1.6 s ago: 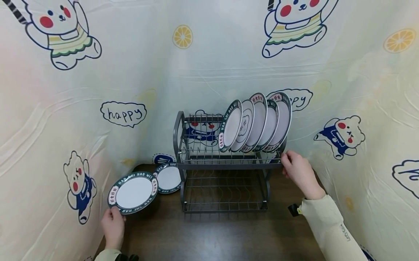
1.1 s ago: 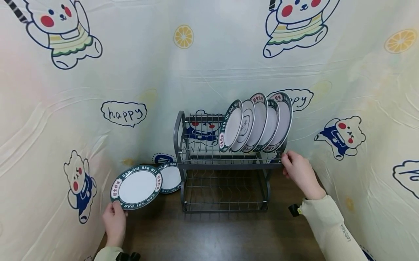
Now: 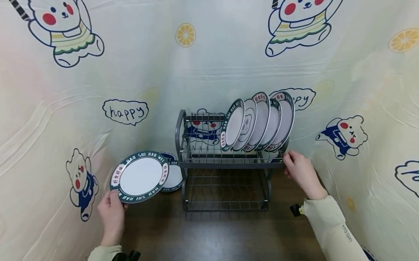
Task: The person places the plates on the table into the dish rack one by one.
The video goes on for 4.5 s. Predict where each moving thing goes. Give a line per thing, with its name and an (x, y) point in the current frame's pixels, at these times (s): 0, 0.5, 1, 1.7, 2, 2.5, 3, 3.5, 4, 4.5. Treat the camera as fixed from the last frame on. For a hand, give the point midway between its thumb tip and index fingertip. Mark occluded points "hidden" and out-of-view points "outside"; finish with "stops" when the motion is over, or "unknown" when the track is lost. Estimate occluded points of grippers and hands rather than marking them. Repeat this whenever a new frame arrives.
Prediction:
white plate with green lettered rim: (139, 176) (138, 175) (137, 176) (137, 175) (138, 175) (147, 175) (162, 177) (184, 179) (199, 182) (214, 188)
left hand: (111, 195) (108, 192) (104, 191) (99, 189) (100, 187) (108, 185) (123, 183) (145, 182) (161, 180) (176, 184)
right hand: (280, 160) (280, 160) (280, 160) (280, 160) (282, 161) (272, 165) (248, 173) (236, 178) stops

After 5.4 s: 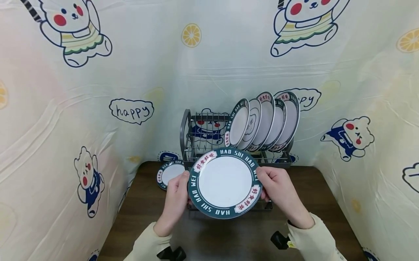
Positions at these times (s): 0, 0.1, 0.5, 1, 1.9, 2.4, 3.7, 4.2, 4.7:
white plate with green lettered rim: (225, 182) (227, 180) (235, 164) (236, 140) (237, 118) (236, 117) (228, 121) (225, 121) (224, 121)
left hand: (185, 179) (182, 176) (174, 165) (177, 161) stops
right hand: (251, 177) (252, 175) (262, 160) (263, 139) (255, 117) (247, 115) (226, 121) (223, 120) (220, 119)

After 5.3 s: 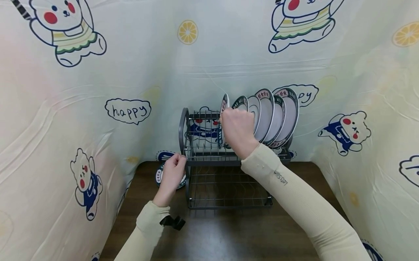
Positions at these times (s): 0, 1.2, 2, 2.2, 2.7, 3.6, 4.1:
right hand: (219, 119) (227, 126) (252, 147) (260, 148) (283, 152) (288, 154) (286, 156)

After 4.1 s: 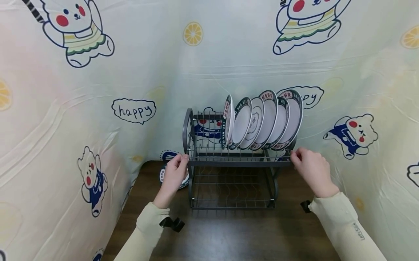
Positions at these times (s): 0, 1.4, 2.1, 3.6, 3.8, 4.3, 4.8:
left hand: (180, 161) (152, 183) (156, 190) (161, 187) (161, 187) (161, 188) (159, 189)

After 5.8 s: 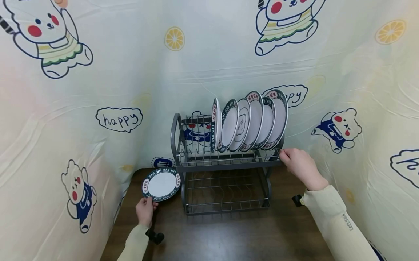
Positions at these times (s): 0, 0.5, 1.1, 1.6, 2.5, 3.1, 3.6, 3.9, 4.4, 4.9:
white plate with green lettered rim: (162, 184) (160, 183) (160, 181) (156, 178) (149, 178) (148, 177) (145, 175) (143, 176) (142, 174) (138, 173)
left hand: (144, 199) (141, 199) (140, 196) (134, 195) (123, 194) (121, 192) (116, 191) (113, 191) (110, 189) (104, 188)

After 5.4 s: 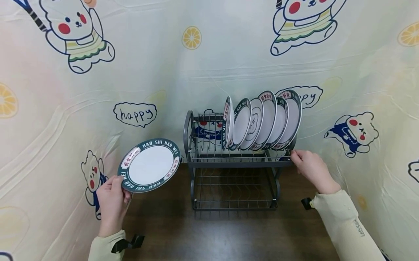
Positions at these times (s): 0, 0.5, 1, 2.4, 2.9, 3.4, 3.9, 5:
white plate with green lettered rim: (150, 165) (150, 164) (153, 166) (173, 169) (179, 170) (189, 173) (201, 174) (222, 181)
left hand: (117, 178) (115, 177) (117, 176) (135, 175) (141, 174) (151, 174) (163, 175) (184, 179)
right hand: (290, 160) (289, 160) (289, 160) (289, 163) (275, 166) (263, 170) (256, 173) (250, 176)

